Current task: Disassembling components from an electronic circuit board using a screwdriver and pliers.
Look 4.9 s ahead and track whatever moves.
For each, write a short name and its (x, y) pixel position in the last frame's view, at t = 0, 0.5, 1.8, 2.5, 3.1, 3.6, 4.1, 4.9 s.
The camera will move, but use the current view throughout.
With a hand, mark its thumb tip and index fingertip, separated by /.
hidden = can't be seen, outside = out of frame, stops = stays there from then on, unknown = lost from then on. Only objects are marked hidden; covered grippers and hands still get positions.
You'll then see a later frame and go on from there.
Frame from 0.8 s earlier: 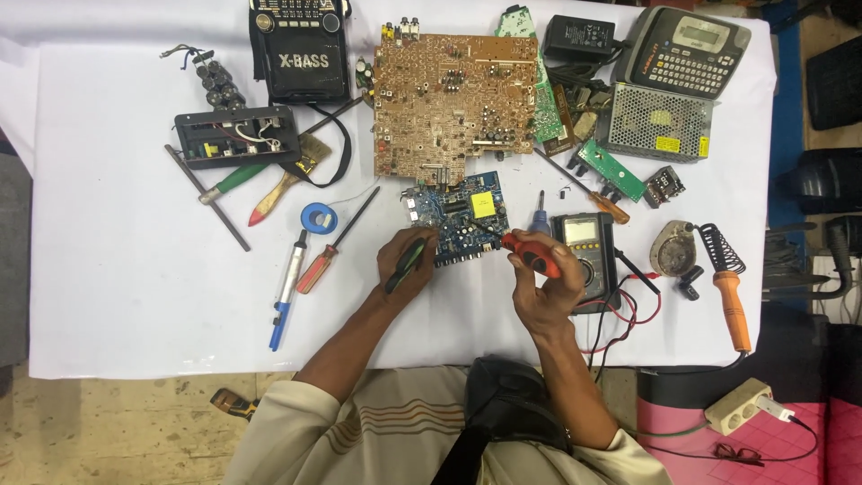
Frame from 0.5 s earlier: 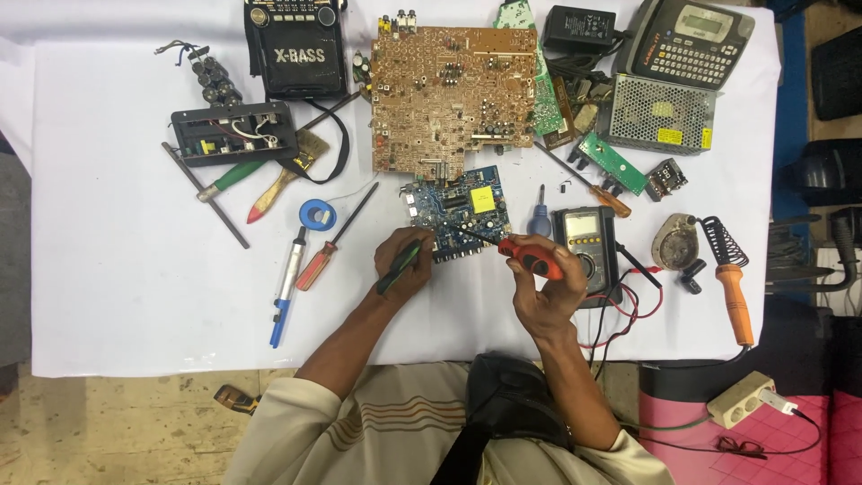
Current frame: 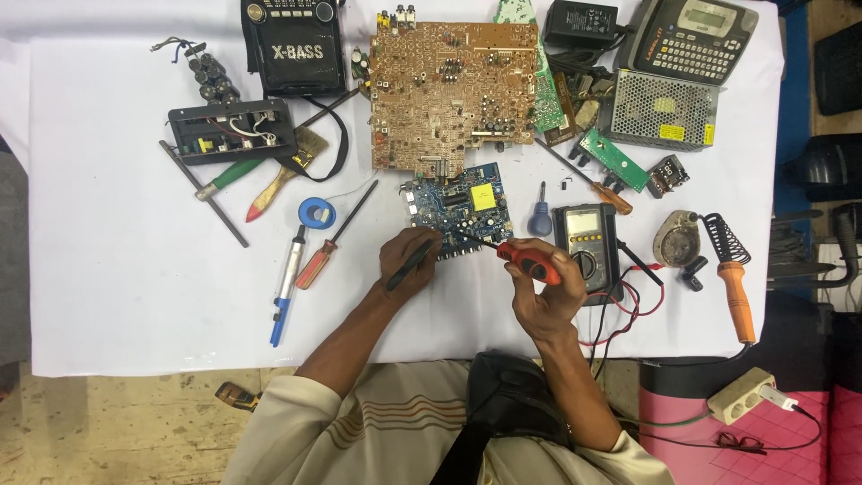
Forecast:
red-handled screwdriver: (520, 256) (519, 256) (522, 220) (515, 220) (514, 211) (524, 203) (528, 199) (537, 205)
left hand: (440, 238)/(441, 238) (440, 238)/(441, 238) (434, 228)/(436, 227) (434, 226)/(435, 226) (431, 225)/(433, 223) (437, 229)/(441, 225) stops
right hand: (510, 263)/(553, 254) (508, 260)/(554, 250) (517, 228)/(556, 198) (509, 229)/(542, 202) (512, 224)/(541, 193) (525, 213)/(563, 179) (529, 208)/(575, 166) (536, 210)/(585, 168)

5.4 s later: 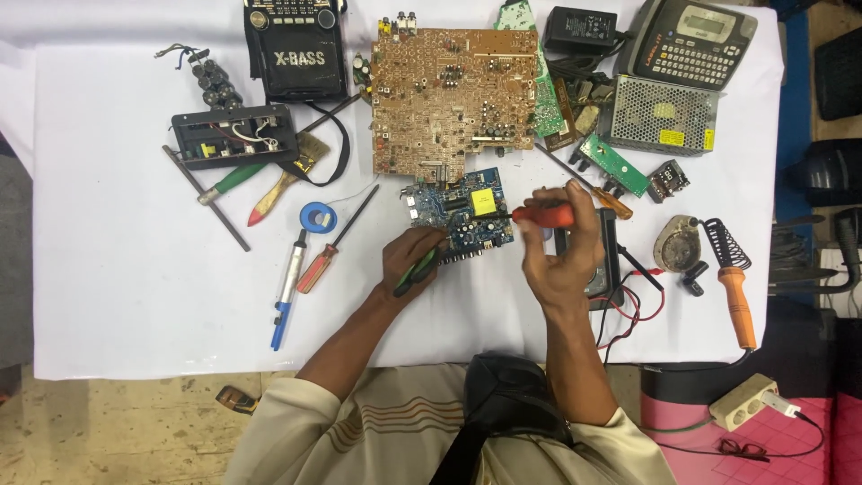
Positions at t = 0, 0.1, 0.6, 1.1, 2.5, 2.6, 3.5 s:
red-handled screwdriver: (533, 214) (534, 219) (512, 221) (506, 223) (521, 200) (524, 199) (527, 206)
green and black tweezers: (418, 269) (412, 270) (401, 262) (403, 262) (407, 258) stops
left hand: (448, 238)/(451, 231) (445, 237)/(448, 231) (429, 229)/(431, 224) (431, 229)/(433, 224) (433, 229)/(434, 218) stops
right hand: (525, 220)/(574, 181) (528, 219)/(585, 185) (506, 223)/(551, 197) (500, 232)/(542, 205) (513, 205)/(567, 171) (519, 204)/(577, 171) (522, 209)/(556, 190)

